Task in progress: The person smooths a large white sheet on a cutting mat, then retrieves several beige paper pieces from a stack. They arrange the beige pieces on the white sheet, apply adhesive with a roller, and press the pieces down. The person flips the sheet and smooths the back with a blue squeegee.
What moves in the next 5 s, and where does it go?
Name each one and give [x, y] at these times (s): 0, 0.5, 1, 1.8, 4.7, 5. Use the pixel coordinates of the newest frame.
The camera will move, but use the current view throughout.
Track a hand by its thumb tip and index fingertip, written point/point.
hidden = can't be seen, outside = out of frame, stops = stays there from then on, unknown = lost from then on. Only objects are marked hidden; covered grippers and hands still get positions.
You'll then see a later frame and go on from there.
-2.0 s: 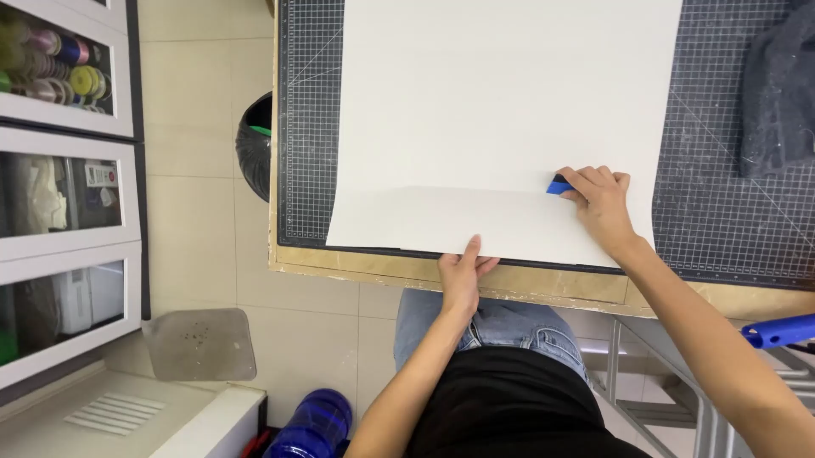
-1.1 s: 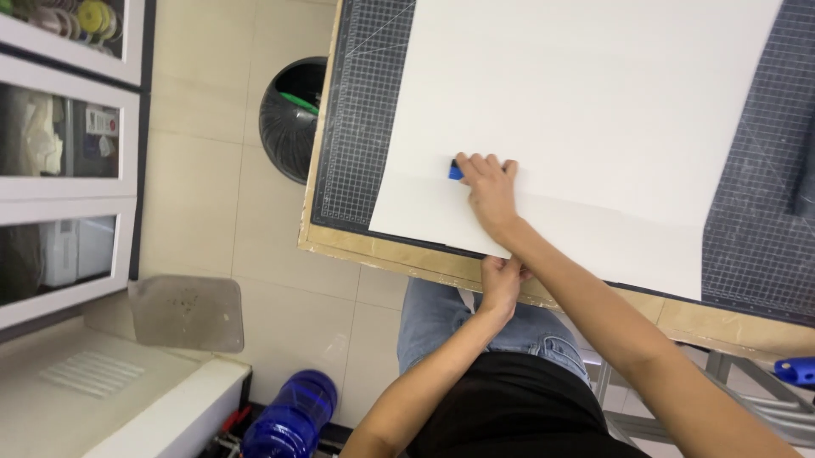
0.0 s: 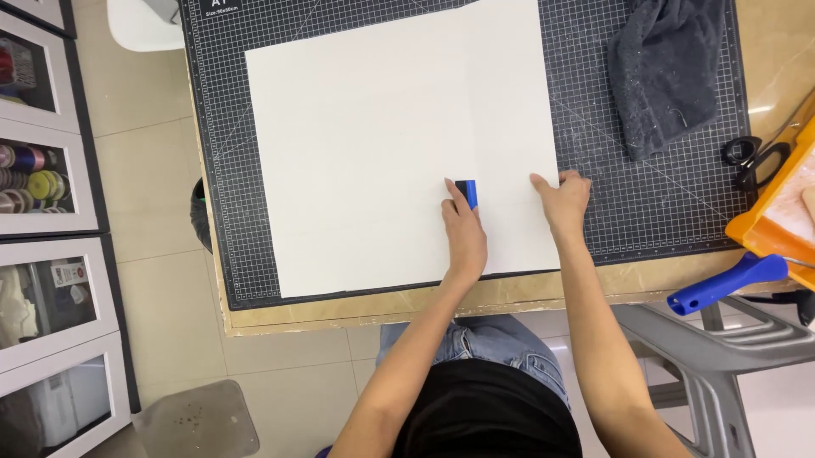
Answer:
blue squeegee with black felt edge: [466, 193] [471, 169] [468, 109] [326, 236] hidden hidden
white sheet backed with beige panels: [405, 153] [412, 146] [406, 149] [402, 177] outside outside
left hand: [472, 212]/[447, 184] [479, 187]/[454, 155] [471, 129]/[450, 93] [344, 234]/[308, 221] [275, 5]/outside outside
right hand: [534, 178]/[557, 181] [535, 183]/[551, 171] [529, 187]/[542, 176] [532, 155]/[529, 142] outside outside

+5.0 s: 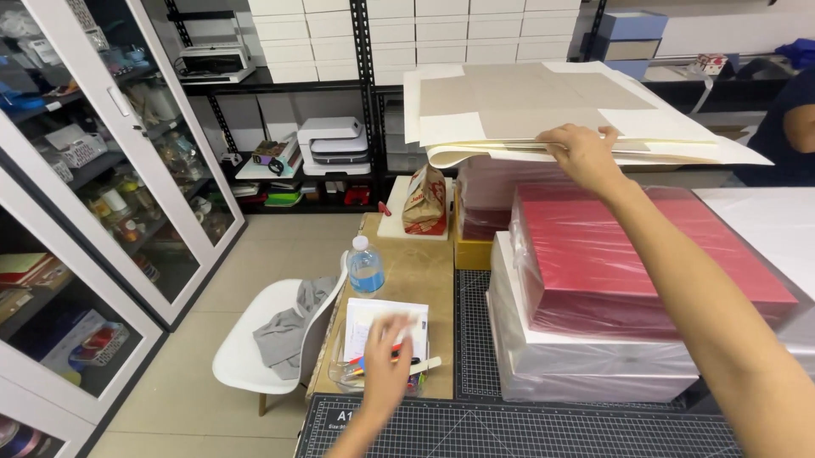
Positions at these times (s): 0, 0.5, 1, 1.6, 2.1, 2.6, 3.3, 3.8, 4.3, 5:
left hand: [412, 338]/[420, 321] [491, 194]/[507, 161] [495, 141]/[483, 152] [493, 132]/[492, 135] [418, 119]/[418, 121] [397, 143]/[398, 139] [400, 155]/[402, 144] [405, 150]/[402, 142] [401, 141]/[405, 139] [393, 149]/[395, 146]
right hand: [547, 149]/[539, 144] [555, 121]/[544, 119] [580, 110]/[554, 104] [538, 145]/[534, 126] [537, 150]/[528, 122] [539, 157]/[528, 136] [540, 160]/[527, 137] [541, 161]/[528, 138] [551, 157]/[528, 134] [550, 154]/[528, 136]

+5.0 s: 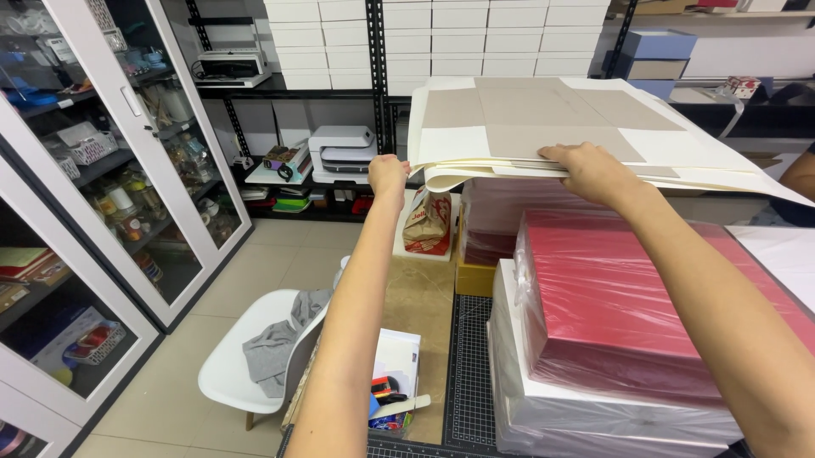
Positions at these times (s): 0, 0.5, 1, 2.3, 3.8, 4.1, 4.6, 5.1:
white sheet backed with beige panels: [550, 117] [552, 110] [553, 102] [576, 112] [609, 118] [599, 118] [691, 122] [805, 48]
large plain white sheet: hidden hidden hidden [497, 200] [538, 168] [548, 177] [591, 193] [690, 156]
pile of cream paper sheets: [535, 176] [541, 166] [536, 164] [580, 253] [549, 232] [537, 234] [506, 234] [511, 226]
left hand: [392, 163]/[395, 160] [412, 157]/[389, 140] [473, 142]/[464, 148] [637, 275]/[616, 278] [605, 296]/[643, 228] [607, 261]/[631, 235] [599, 227]/[610, 212] [568, 273]/[594, 241]
right hand: [565, 178]/[541, 157] [569, 159]/[549, 145] [572, 135]/[557, 127] [593, 178]/[570, 153] [614, 194]/[607, 191] [624, 191]/[619, 200] [709, 195]/[699, 208] outside

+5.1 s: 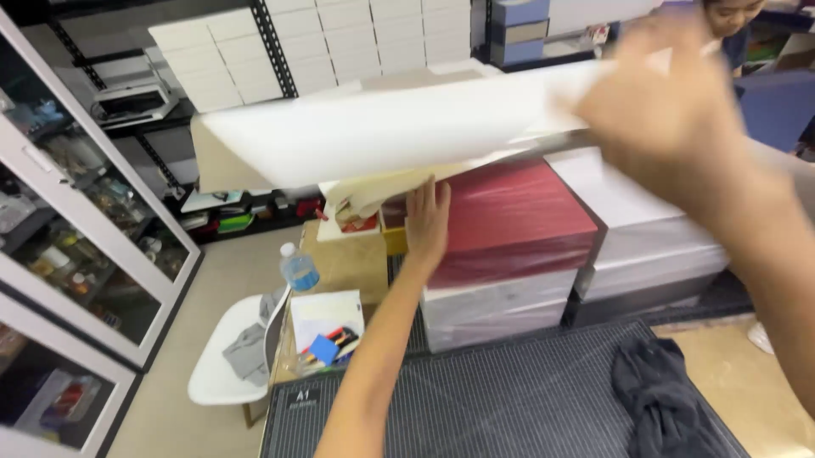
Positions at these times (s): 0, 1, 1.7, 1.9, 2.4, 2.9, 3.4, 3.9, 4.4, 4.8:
large plain white sheet: [407, 127] outside outside stops
left hand: [429, 211]/[439, 185] outside outside outside outside outside outside outside outside outside
right hand: [622, 96]/[604, 113] outside outside unknown

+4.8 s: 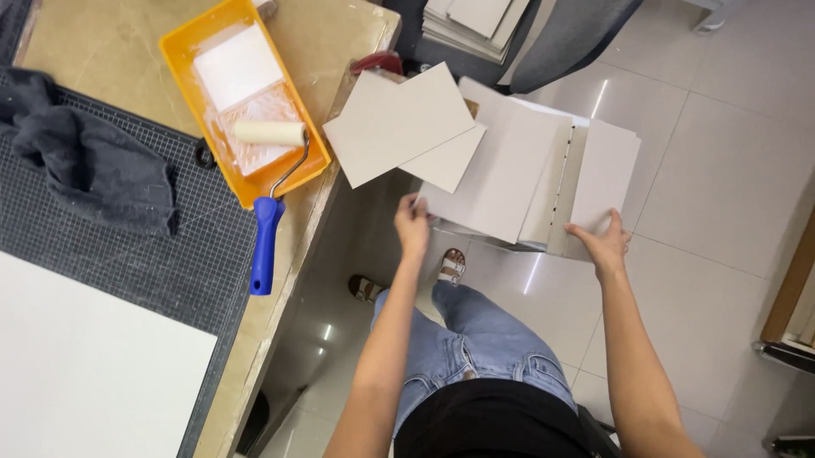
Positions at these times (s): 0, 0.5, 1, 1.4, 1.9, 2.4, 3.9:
large plain white sheet: [89, 369] [89, 369] [89, 369] [89, 369] [98, 391] [70, 408] outside
large beige board: [497, 172] [406, 298] outside [78, 406] stops
narrow beige board: [604, 181] [633, 239] [303, 417] outside outside [21, 447] outside
narrow beige board: hidden hidden hidden outside outside outside [15, 439]
left hand: [421, 200]/[420, 195] [326, 309]/[336, 296] outside outside outside outside outside
right hand: [563, 223]/[614, 209] [643, 244]/[619, 221] unknown

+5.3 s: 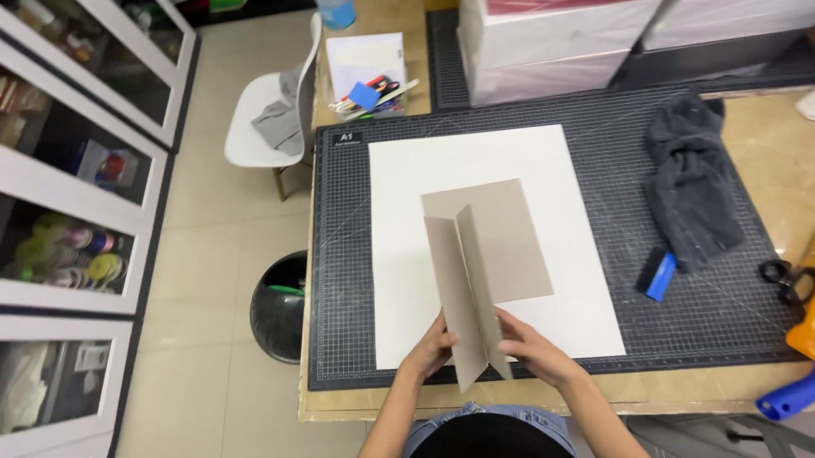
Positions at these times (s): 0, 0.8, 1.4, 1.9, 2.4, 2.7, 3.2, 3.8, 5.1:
large beige board: [503, 242] [503, 242] [503, 242] [503, 242] [503, 242] [503, 242] [503, 242] [503, 242] [495, 207]
narrow beige board: [452, 299] [409, 239] [412, 242] [415, 244] [407, 256] [400, 258] stops
narrow beige board: [481, 290] outside outside [763, 351] [486, 288] [478, 278] [511, 298] [597, 283] [557, 245]
left hand: [460, 337]/[469, 292] [435, 274]/[398, 248] unknown
right hand: [493, 342]/[480, 305] outside outside [705, 380]/[667, 352] [494, 333]/[471, 332] [506, 302]/[486, 314] [528, 329]/[510, 337] [624, 303]/[634, 306] [489, 258]/[489, 230]

